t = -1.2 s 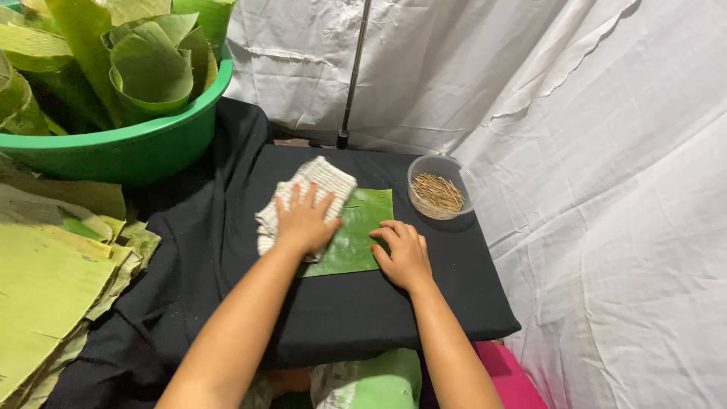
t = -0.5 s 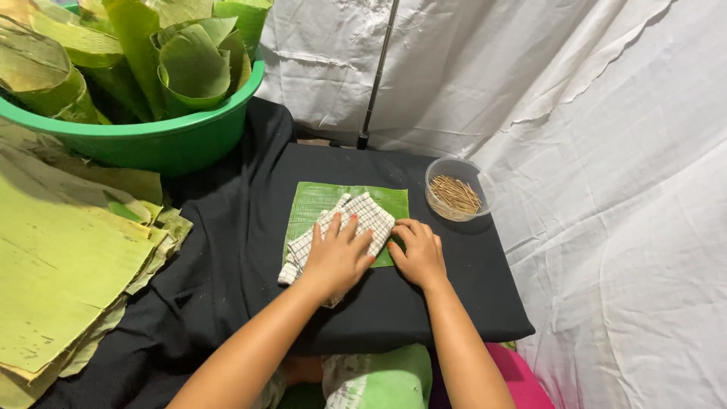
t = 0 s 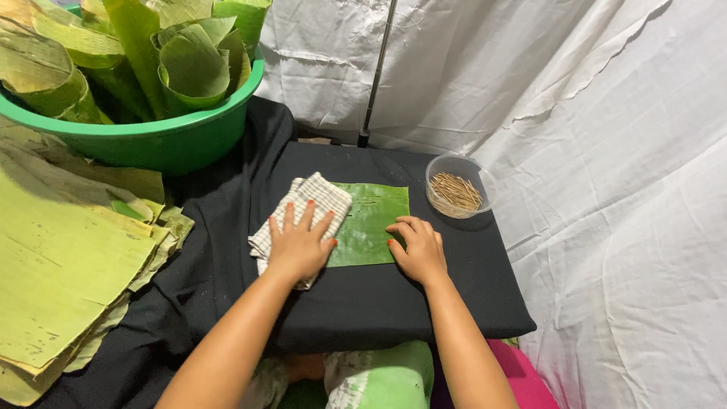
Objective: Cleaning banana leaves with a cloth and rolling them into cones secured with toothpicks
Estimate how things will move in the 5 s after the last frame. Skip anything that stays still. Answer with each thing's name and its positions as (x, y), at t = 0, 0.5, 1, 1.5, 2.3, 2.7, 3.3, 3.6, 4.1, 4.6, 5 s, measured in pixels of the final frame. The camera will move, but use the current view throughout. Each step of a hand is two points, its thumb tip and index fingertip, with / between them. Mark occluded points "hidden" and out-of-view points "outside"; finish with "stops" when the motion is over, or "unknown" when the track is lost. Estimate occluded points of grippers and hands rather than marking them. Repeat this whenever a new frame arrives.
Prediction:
white checkered cloth: (301, 226) (323, 206) (331, 208) (293, 201) (300, 210) (282, 199) (344, 240) (343, 242) (344, 241) (370, 238) (401, 240)
left hand: (334, 239)/(331, 216) (345, 202)/(341, 183) (358, 215)/(346, 195) (306, 194)/(300, 195) (339, 224)/(336, 199) (300, 190)/(292, 180) (379, 245)/(367, 228) (299, 243)/(305, 222) (293, 249)/(300, 228) stops
right hand: (392, 242)/(389, 233) (391, 242)/(388, 232) (391, 241)/(388, 231) (390, 242)/(387, 231) (391, 241)/(389, 231) (390, 241)/(388, 231) (390, 243)/(388, 233) (395, 242)/(389, 231) (319, 244)/(336, 217) (340, 245)/(352, 218) (396, 244)/(386, 228)

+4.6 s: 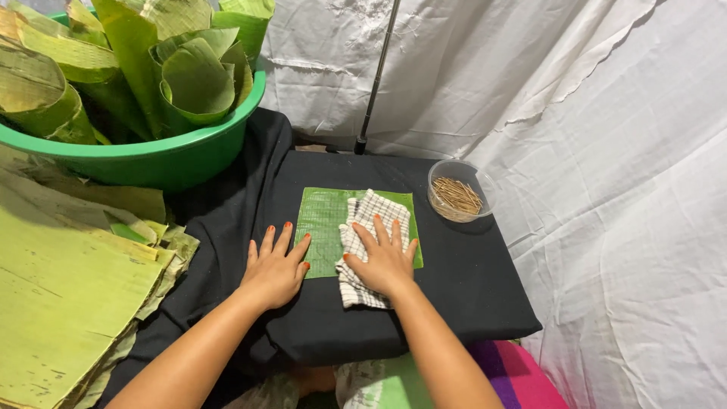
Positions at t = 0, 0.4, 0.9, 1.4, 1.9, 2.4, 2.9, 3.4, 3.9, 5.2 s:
white checkered cloth: (375, 248) (405, 248) (332, 251) (382, 228) (371, 233) (366, 212) (389, 214) (359, 231) (404, 223) (406, 220)
left hand: (302, 262)/(305, 239) (303, 263)/(307, 240) (300, 267)/(304, 258) (301, 266)/(313, 246) stops
right hand: (347, 257)/(356, 228) (401, 252)/(391, 237) (327, 257)/(311, 236) (368, 234)/(364, 214) (368, 228)/(371, 213) (347, 218)/(352, 195) (393, 201)/(393, 196) (326, 241)/(325, 218) (395, 218)/(383, 209) (401, 209)/(397, 202)

